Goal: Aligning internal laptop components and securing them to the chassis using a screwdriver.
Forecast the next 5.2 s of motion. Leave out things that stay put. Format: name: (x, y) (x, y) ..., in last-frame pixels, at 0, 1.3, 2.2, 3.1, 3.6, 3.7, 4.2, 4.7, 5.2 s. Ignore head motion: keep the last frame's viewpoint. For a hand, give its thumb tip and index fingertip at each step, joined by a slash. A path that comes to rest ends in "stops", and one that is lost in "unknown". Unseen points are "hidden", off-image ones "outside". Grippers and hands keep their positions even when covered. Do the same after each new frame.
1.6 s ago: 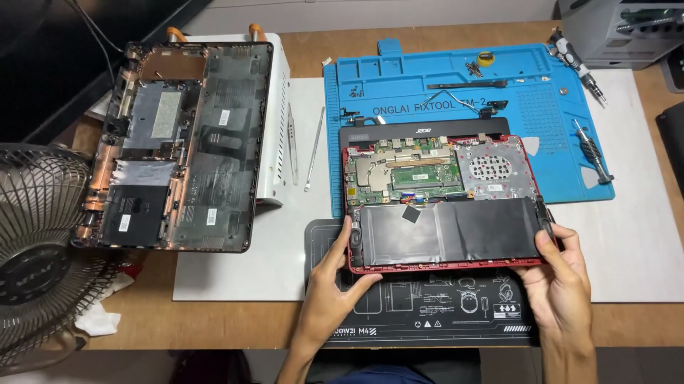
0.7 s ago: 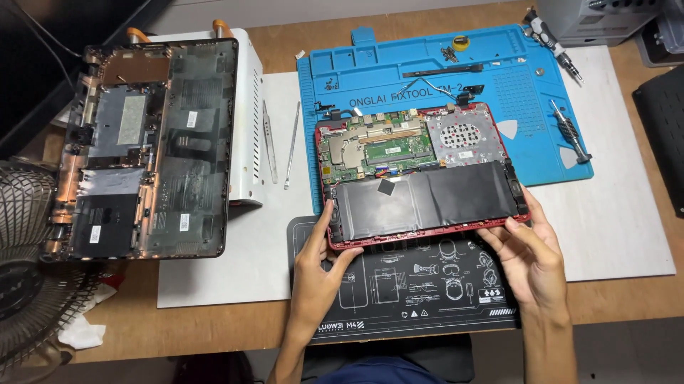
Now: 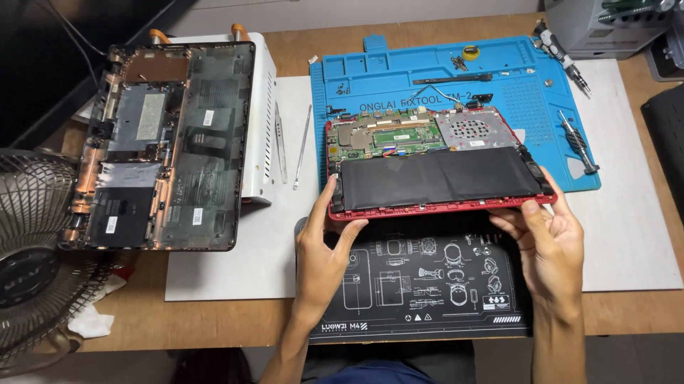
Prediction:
open red laptop chassis: (433, 162) (426, 165) (418, 169) (421, 158) (414, 172) (419, 195) (449, 273) (426, 206) (442, 143)
left hand: (362, 222)/(330, 179) (362, 231)/(348, 191) (369, 240)/(349, 199) (363, 210)/(348, 179) (350, 197)/(339, 167) (343, 201)/(342, 174) (347, 200)/(354, 191) (330, 155)/(368, 171) (337, 163)/(345, 145)
right hand: (528, 202)/(543, 168) (510, 226)/(519, 181) (467, 232)/(483, 193) (451, 227)/(477, 187) (510, 199)/(524, 168) (525, 187)/(531, 157) (501, 235)/(498, 233) (491, 224)/(476, 224) (454, 179)/(449, 183)

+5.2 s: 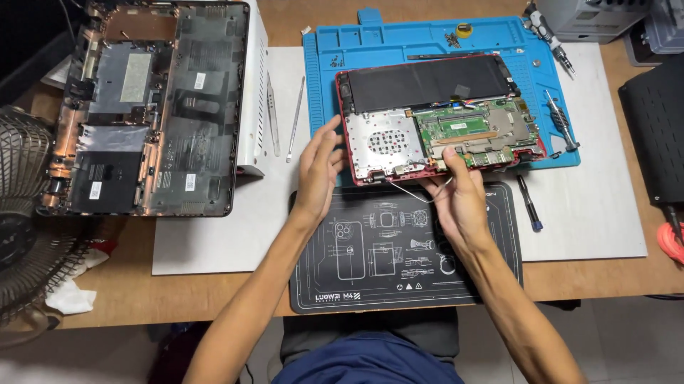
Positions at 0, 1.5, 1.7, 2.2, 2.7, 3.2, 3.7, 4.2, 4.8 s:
thin white laptop cable: (410, 193) (382, 177) (373, 181) (377, 186) (377, 178) (379, 179) (380, 181) (380, 176) (379, 174)
left hand: (332, 134)/(340, 117) (366, 174)/(359, 179) (360, 181)/(356, 170) (357, 179)/(362, 154) (359, 169)/(360, 153) (358, 161)/(365, 145) (362, 162)/(365, 154) (368, 178)/(372, 171) (369, 184)/(372, 174)
right hand: (447, 151)/(441, 157) (396, 185)/(394, 178) (389, 187)/(390, 177) (386, 194)/(391, 191) (390, 185)/(389, 181) (392, 184)/(388, 179) (395, 187)/(394, 185) (394, 178)/(393, 178) (389, 172)/(389, 173)

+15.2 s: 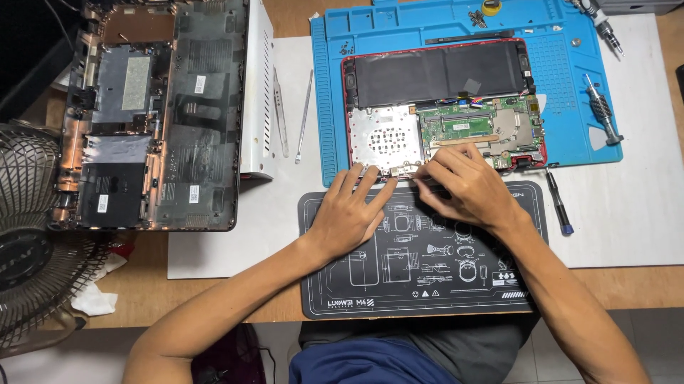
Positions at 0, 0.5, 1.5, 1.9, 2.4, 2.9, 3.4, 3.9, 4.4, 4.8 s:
left hand: (380, 204)/(394, 182) (381, 203)/(394, 183) (381, 201)/(397, 181) (392, 190)/(401, 179) (396, 180)/(398, 177) (378, 174)/(392, 168) (381, 178)/(396, 184) (386, 180)/(399, 162) (382, 172)/(400, 160) (389, 173)/(400, 162)

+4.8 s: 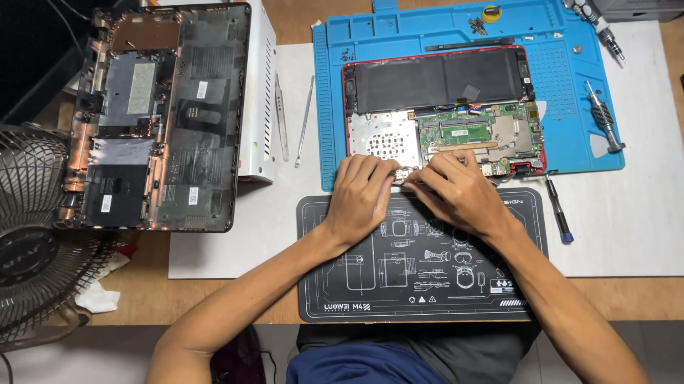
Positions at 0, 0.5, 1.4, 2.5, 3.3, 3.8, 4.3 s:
left hand: (387, 178)/(398, 168) (378, 173)/(393, 167) (373, 178)/(382, 190) (381, 192)/(395, 185) (382, 206)/(394, 185) stops

